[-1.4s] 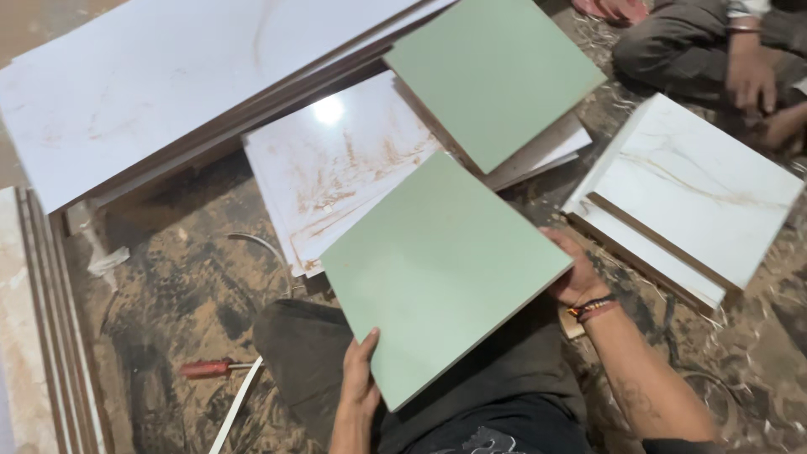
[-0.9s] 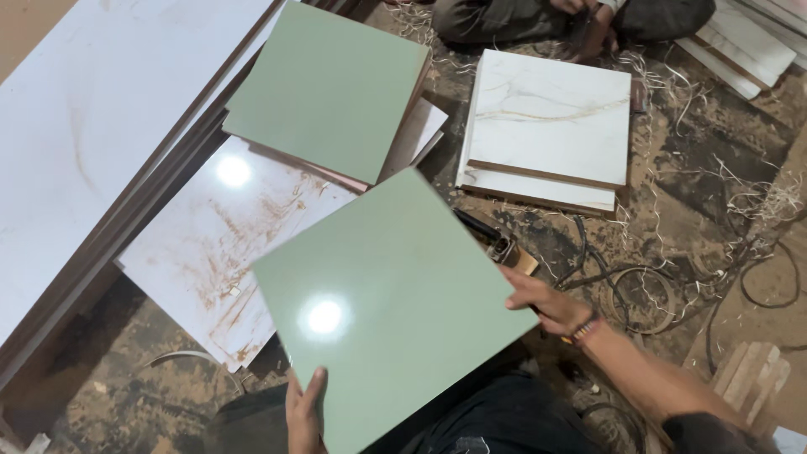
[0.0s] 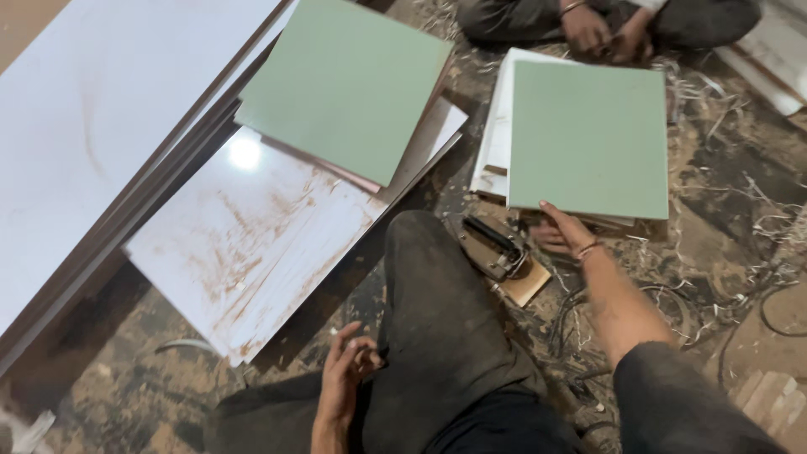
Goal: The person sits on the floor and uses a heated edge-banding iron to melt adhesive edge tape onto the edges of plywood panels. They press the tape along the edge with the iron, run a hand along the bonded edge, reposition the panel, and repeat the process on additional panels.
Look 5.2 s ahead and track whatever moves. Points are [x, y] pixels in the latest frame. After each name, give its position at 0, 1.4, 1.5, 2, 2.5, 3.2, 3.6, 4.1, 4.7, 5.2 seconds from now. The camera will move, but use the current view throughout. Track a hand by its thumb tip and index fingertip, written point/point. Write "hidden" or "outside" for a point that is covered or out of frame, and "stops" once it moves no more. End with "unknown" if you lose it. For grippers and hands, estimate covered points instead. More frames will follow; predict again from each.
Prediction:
green laminated square panel: [589, 139] [462, 267] stops
green laminated square panel: [345, 86] [212, 310] [231, 324] [227, 310] [176, 355] [175, 341] [177, 335] [160, 358] [140, 365] [148, 374]
white edge-banding tape: [187, 344] outside outside outside [181, 318] [175, 302] [171, 299] [145, 326] [132, 328] [131, 339]
metal iron with black handle: [496, 250] [496, 250] [496, 250] [496, 250] [496, 250] [496, 250] [496, 250] [496, 250] [474, 255] [406, 129]
left hand: [354, 341]/[360, 327] outside outside outside outside/[27, 444] outside/[13, 448] outside [192, 270]/[192, 261] [187, 268]/[181, 265] [176, 291]/[173, 287]
right hand: [536, 199]/[535, 213] [261, 283]/[244, 277] [261, 294]/[242, 293] [249, 273]/[225, 260] [191, 295]/[153, 233] [242, 239]/[223, 216] [247, 230]/[234, 213] [267, 211]/[250, 179] [384, 261]/[397, 248] [272, 147]/[318, 161]

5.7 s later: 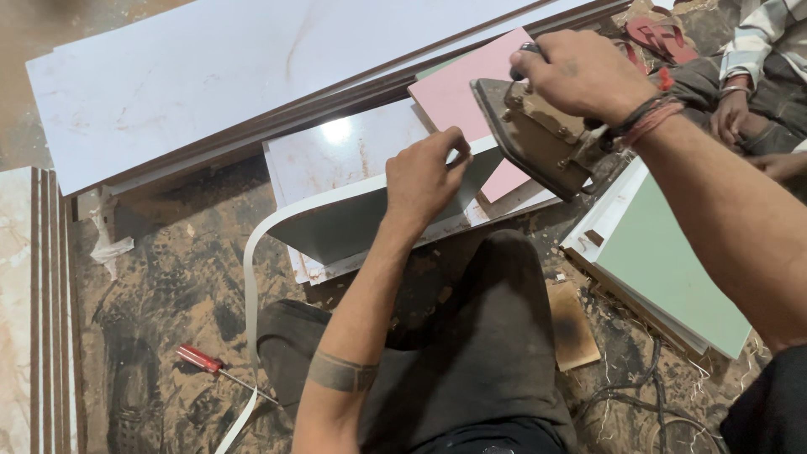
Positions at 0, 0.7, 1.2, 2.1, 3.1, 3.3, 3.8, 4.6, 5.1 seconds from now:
green laminated square panel: [359, 221] [372, 230] [378, 214] [294, 267] [297, 263] [287, 267] [339, 235] [336, 234] [348, 248]
white edge-banding tape: [353, 190] [253, 232] [370, 180] [249, 236] [253, 230] [236, 232] [294, 212] [291, 210] [220, 236]
metal iron with black handle: [540, 130] [414, 168] [511, 127] [317, 205] [319, 202] [292, 207] [459, 153] [423, 158] [281, 213]
left hand: [466, 157]/[460, 153] [355, 202]/[355, 195] [347, 197]/[346, 193] [239, 246]/[230, 242] [236, 241]/[223, 233] [229, 241]/[217, 227] [233, 226]/[227, 215] [229, 239]/[225, 228] [215, 245]/[210, 236]
right hand: [519, 57]/[528, 70] [381, 120]/[410, 117] [492, 71]/[503, 59] [265, 160]/[289, 144] [264, 152]/[293, 140] [231, 161]/[264, 145] [425, 99]/[457, 91] [383, 105]/[414, 96] [213, 160]/[249, 144]

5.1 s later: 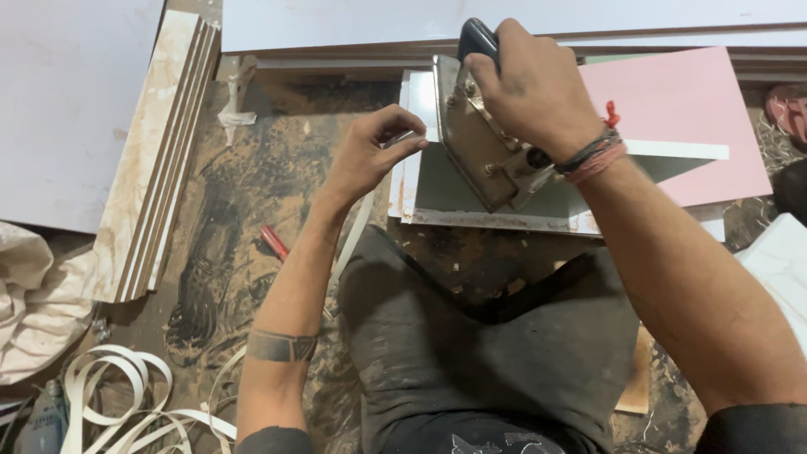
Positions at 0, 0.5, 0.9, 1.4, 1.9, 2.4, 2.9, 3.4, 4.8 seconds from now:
green laminated square panel: [549, 195] [520, 197] [519, 195] [525, 192] [524, 192] [551, 190] [531, 174] [514, 173] [571, 173]
white edge-banding tape: [429, 135] [339, 224] [243, 340] [260, 325] [256, 330] [433, 130] [542, 143] [518, 142] [595, 141]
metal iron with black handle: [485, 136] [446, 132] [443, 131] [452, 126] [451, 127] [505, 124] [788, 160] [682, 352] hidden
left hand: [423, 141]/[418, 132] [404, 132]/[400, 142] [413, 136]/[408, 146] [413, 147]/[413, 132] [415, 144]/[413, 131] [416, 147]/[404, 118] [406, 150]/[409, 134] [388, 149]/[391, 138] [521, 173]/[521, 96]
right hand: [475, 57]/[506, 55] [438, 50]/[469, 47] [435, 51]/[468, 46] [439, 48]/[471, 43] [435, 49]/[467, 44] [496, 53]/[527, 50] outside [674, 326]/[677, 313] [614, 178]/[651, 144]

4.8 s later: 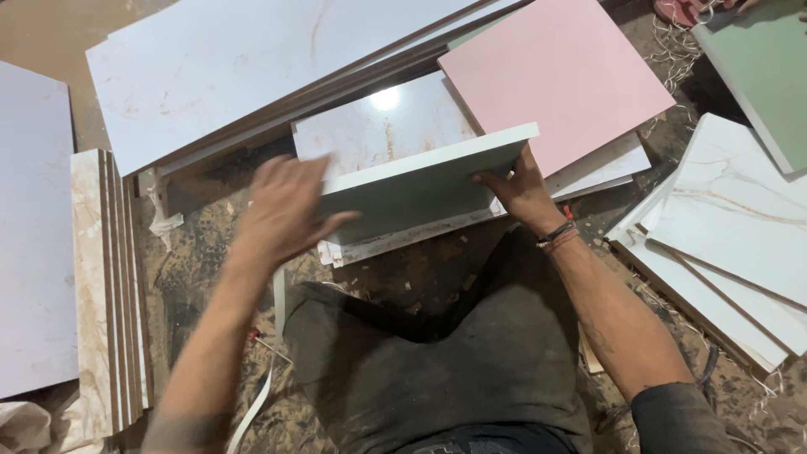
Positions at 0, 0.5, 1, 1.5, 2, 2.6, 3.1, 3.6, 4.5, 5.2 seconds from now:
green laminated square panel: [422, 192] [377, 208] [408, 202] [397, 204] [367, 223] [357, 211] [344, 216] [324, 229] [319, 229] [306, 241]
white edge-banding tape: [422, 160] [365, 179] [366, 186] [362, 186] [351, 198] [356, 177] [343, 185] [322, 195] [308, 203] [267, 224]
left hand: [366, 217]/[339, 149] [579, 186]/[588, 91] [316, 220]/[283, 149] [271, 153]/[272, 127] [507, 177]/[485, 90] [286, 227]/[242, 169] [269, 231]/[224, 174] [258, 235]/[213, 180] [243, 247]/[222, 230] [256, 253]/[241, 242]
right hand: [473, 176]/[491, 133] [473, 171]/[471, 137] [474, 181]/[479, 149] [468, 178]/[478, 144] [469, 180]/[470, 151] [485, 125]/[470, 133] [472, 130]/[468, 139] [451, 140]/[473, 144] [384, 128]/[394, 122] [239, 199]/[251, 167]

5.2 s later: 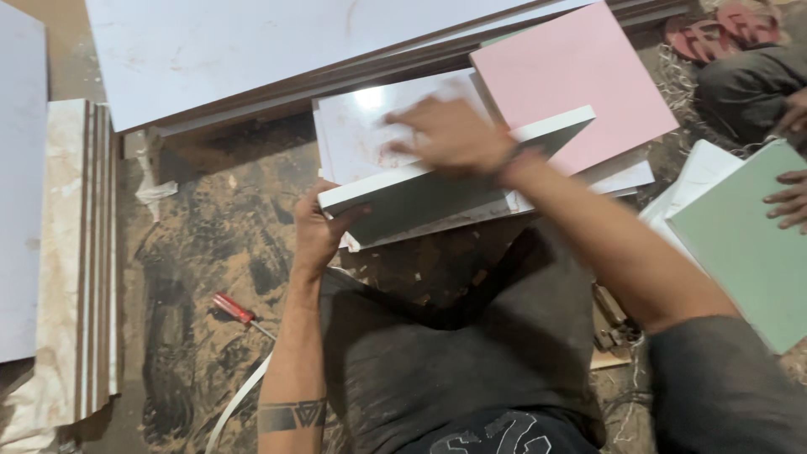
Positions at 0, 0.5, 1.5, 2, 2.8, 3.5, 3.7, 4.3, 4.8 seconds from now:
green laminated square panel: [429, 199] [445, 202] [460, 194] [441, 196] [499, 175] [503, 154] [500, 166] [496, 167] [479, 182]
white edge-banding tape: [391, 179] [433, 174] [478, 148] [435, 165] [523, 118] [524, 110] [522, 120] [518, 123] [380, 176]
metal iron with black handle: [610, 320] [610, 320] [610, 320] [610, 320] [610, 320] [619, 302] [654, 240] [624, 90] [569, 95]
left hand: [364, 210]/[351, 198] [374, 235]/[364, 219] [426, 159]/[419, 161] [315, 208]/[313, 192] [502, 140]/[501, 126] [495, 131]/[494, 125] [495, 139]/[495, 130] [496, 139]/[496, 128] [488, 147]/[487, 136]
right hand: [392, 146]/[387, 121] [510, 140]/[512, 114] [538, 154]/[554, 115] [544, 148]/[542, 128] [578, 122]/[593, 77] [624, 253]/[626, 260] [690, 197]/[680, 208] [650, 1]/[649, 13] [578, 17]/[586, 12]

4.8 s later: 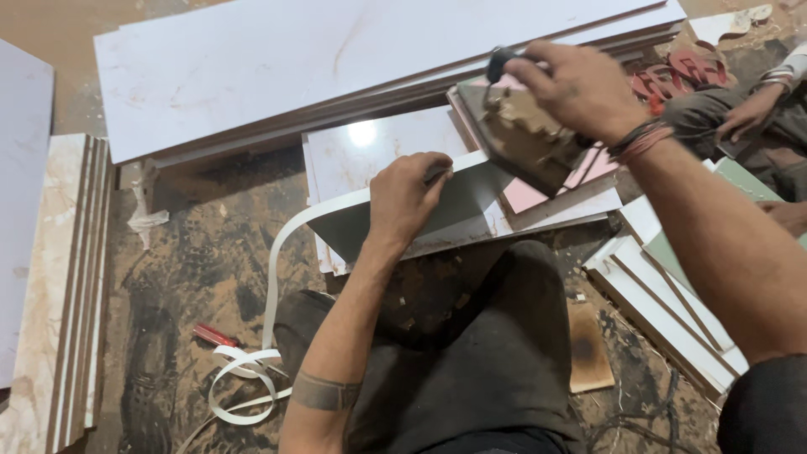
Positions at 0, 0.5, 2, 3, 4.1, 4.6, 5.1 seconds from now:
green laminated square panel: [441, 204] [446, 197] [429, 213] [388, 206] [392, 209] [419, 215] [405, 219]
white edge-banding tape: [353, 199] [355, 192] [417, 192] [373, 167] [373, 174] [415, 179] [395, 183]
metal iron with black handle: [523, 130] [538, 122] [554, 138] [440, 159] [438, 168] [546, 141] [499, 158]
left hand: [448, 173]/[447, 164] [450, 164]/[444, 157] [321, 201]/[312, 194] [314, 172]/[305, 168] [316, 180]/[305, 174] [326, 204]/[313, 199] [323, 200]/[310, 196]
right hand: [516, 67]/[526, 62] [530, 55]/[545, 57] [564, 72]/[565, 76] [447, 94]/[469, 83] [440, 99]/[462, 91] [554, 73]/[571, 65] [506, 86]/[528, 83]

